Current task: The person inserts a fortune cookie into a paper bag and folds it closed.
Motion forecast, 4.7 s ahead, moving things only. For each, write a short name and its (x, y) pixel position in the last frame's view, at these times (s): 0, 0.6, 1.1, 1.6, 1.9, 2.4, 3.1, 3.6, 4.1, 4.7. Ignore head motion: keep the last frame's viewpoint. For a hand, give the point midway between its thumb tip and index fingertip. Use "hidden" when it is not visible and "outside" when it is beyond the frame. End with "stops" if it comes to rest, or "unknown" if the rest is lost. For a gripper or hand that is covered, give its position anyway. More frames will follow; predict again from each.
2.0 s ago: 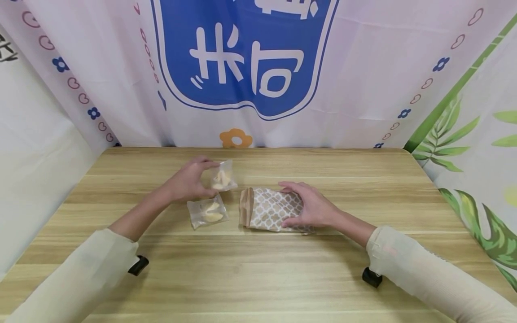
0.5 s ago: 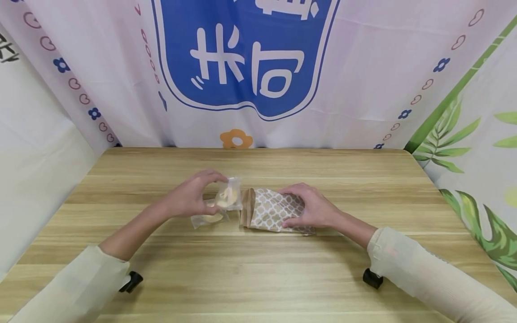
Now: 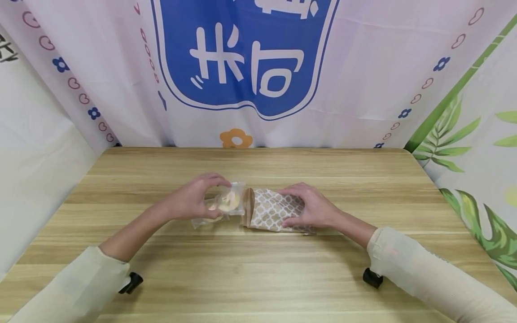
fortune cookie in clear wrapper: (232, 200) (234, 206) (238, 208) (242, 208) (245, 208) (248, 208) stops
left hand: (219, 200) (224, 205) (227, 205) (233, 206) (238, 206) (243, 209) (236, 205) (233, 202) (237, 205) (242, 206)

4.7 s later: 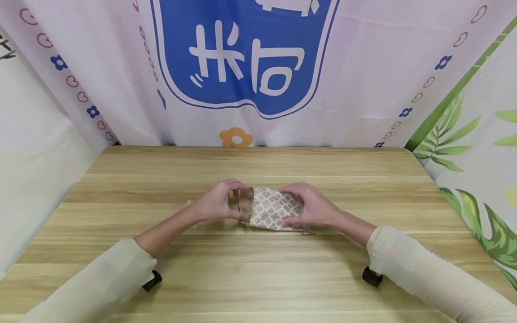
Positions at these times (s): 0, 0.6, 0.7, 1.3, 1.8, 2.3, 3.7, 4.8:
left hand: (242, 205) (245, 205) (245, 205) (244, 205) (245, 207) (246, 205) (221, 194) (213, 202)

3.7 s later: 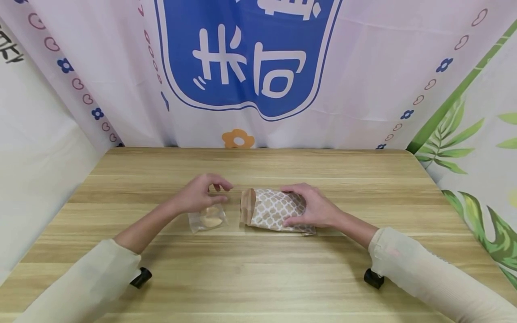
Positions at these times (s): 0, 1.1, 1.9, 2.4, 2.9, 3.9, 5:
fortune cookie in clear wrapper: (209, 217) (209, 215) (204, 205) (203, 204) (205, 203) (211, 200) (219, 198)
left hand: (223, 195) (215, 203) (205, 193) (202, 197) (198, 203) (201, 202) (211, 201)

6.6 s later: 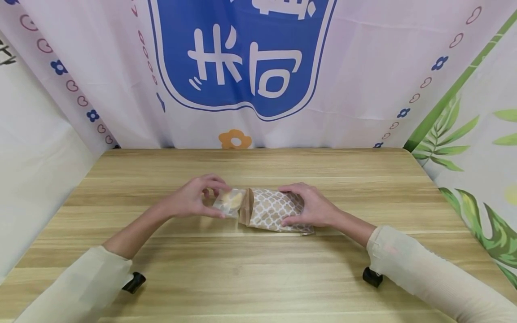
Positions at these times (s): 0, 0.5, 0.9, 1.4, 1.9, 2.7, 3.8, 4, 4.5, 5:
fortune cookie in clear wrapper: (231, 202) (234, 203) (236, 203) (238, 203) (240, 204) (243, 204) (246, 205) stops
left hand: (222, 203) (225, 203) (228, 203) (230, 204) (232, 205) (240, 207) (245, 208) (245, 207) (239, 206) (235, 208)

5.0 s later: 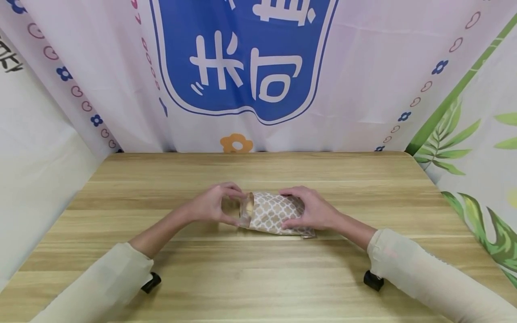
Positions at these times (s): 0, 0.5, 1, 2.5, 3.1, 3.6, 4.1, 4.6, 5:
left hand: (236, 212) (239, 210) (240, 206) (240, 204) (239, 204) (244, 205) (247, 204) (247, 206) (238, 196)

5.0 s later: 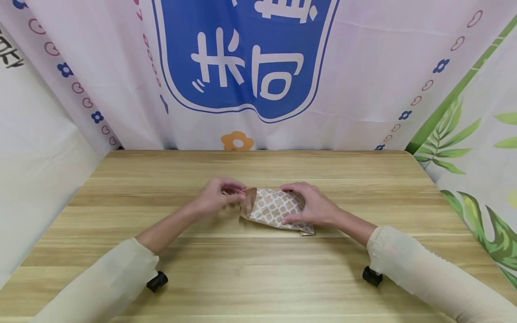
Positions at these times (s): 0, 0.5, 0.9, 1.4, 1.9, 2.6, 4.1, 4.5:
patterned paper bag: (277, 209) (279, 207) (281, 211) (279, 216) (274, 215) (270, 209) (267, 189) (267, 191)
left hand: (238, 194) (230, 193) (230, 194) (236, 197) (243, 195) (254, 192) (254, 185) (253, 187)
right hand: (274, 204) (279, 202) (281, 198) (283, 194) (279, 196) (276, 191) (275, 183) (273, 186)

